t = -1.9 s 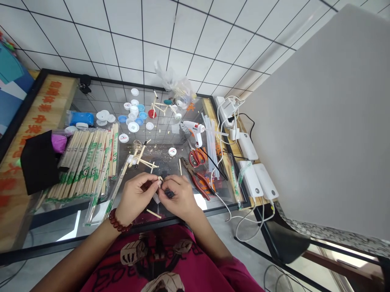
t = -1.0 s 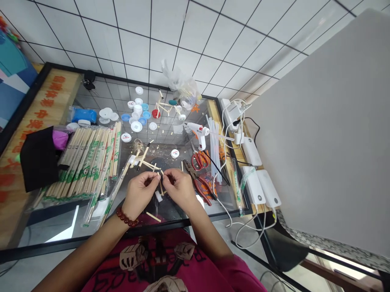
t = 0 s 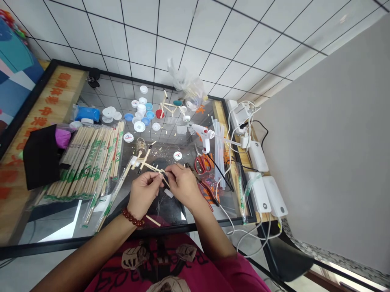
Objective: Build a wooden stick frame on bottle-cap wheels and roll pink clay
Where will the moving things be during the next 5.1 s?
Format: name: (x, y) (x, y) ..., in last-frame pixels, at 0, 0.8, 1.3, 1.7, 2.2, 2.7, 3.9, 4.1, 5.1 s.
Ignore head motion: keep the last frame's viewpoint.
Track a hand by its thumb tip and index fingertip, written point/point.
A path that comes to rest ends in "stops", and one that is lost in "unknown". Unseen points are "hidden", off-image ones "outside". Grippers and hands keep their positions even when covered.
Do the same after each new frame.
wooden stick tricycle frame with white bottle-cap wheels: (151, 167) (147, 164) (145, 161) (143, 162) (143, 164) (144, 163) (149, 165) stops
left hand: (166, 175)/(163, 177) (130, 181)/(121, 168) (144, 159)/(139, 143) (142, 158)/(135, 152) (141, 161)/(134, 154) (143, 161)/(136, 155) (144, 168)/(140, 149) (143, 173)/(138, 149) (139, 172)/(137, 149)
right hand: (168, 173)/(163, 174) (163, 169)/(158, 171) (159, 165)/(155, 168) (157, 164)/(153, 166) (155, 165)/(152, 167) (152, 172)/(154, 166) (160, 181)/(159, 155) (162, 179)/(159, 155) (162, 179)/(162, 152)

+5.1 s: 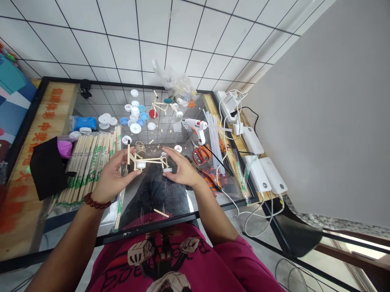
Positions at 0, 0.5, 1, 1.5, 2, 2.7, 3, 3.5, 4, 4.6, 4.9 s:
left hand: (141, 170)/(137, 149) (144, 170)/(140, 148) (143, 168)/(141, 151) (143, 169)/(138, 148) (142, 168)/(140, 153) (142, 170)/(140, 154) (142, 169)/(140, 152) (141, 169)/(135, 149) (141, 169)/(139, 154) (142, 169)/(141, 155) (143, 170)/(141, 156)
right hand: (164, 174)/(160, 148) (166, 174)/(161, 146) (167, 173)/(163, 146) (168, 172)/(163, 145) (166, 172)/(163, 145) (166, 172)/(164, 144) (164, 174)/(163, 145) (168, 173)/(163, 145) (168, 170)/(165, 144) (160, 164)/(157, 155) (161, 162)/(158, 157)

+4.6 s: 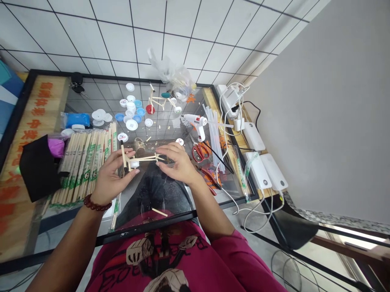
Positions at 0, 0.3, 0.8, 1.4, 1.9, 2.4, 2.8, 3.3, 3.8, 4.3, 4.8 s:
right hand: (157, 162)/(153, 153) (158, 160)/(155, 155) (160, 161)/(163, 163) (161, 160)/(160, 155) (160, 160)/(157, 156) (162, 163)/(160, 147) (170, 166)/(169, 143) (169, 168)/(166, 143) (177, 156)/(176, 140) (168, 161)/(166, 146) (171, 158)/(167, 144)

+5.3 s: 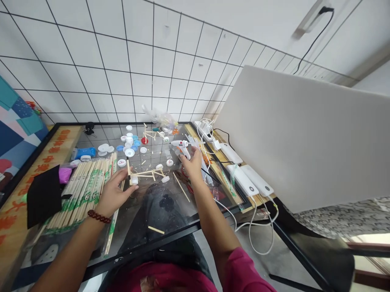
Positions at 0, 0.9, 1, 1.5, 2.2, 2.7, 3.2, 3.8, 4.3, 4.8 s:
white hot glue gun: (181, 146) (181, 146) (181, 146) (181, 146) (181, 146) (181, 146) (180, 144) (178, 161) (176, 164) (175, 164)
right hand: (181, 156)/(188, 147) (181, 154)/(186, 148) (179, 157)/(181, 154) (180, 155)/(188, 147) (155, 175)/(154, 171) (162, 170)/(163, 165) (176, 148)/(178, 145) (179, 165)/(179, 164) (178, 169)/(180, 164) (177, 169)/(179, 164)

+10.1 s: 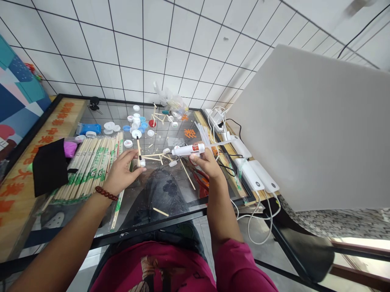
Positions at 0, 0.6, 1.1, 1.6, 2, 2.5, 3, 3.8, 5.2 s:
white hot glue gun: (190, 150) (189, 150) (191, 149) (198, 136) (193, 132) (195, 135) stops
left hand: (146, 166)/(141, 151) (146, 167)/(140, 148) (145, 167)/(137, 144) (146, 167)/(128, 137) (134, 162)/(119, 135) (143, 167)/(129, 139) (144, 167)/(140, 148) stops
right hand: (189, 155)/(190, 152) (189, 156)/(191, 152) (191, 154)/(193, 151) (196, 139)/(192, 144) (190, 135)/(191, 133) (194, 148)/(199, 140) (173, 169)/(175, 155) (172, 168)/(171, 159) (171, 168)/(171, 159)

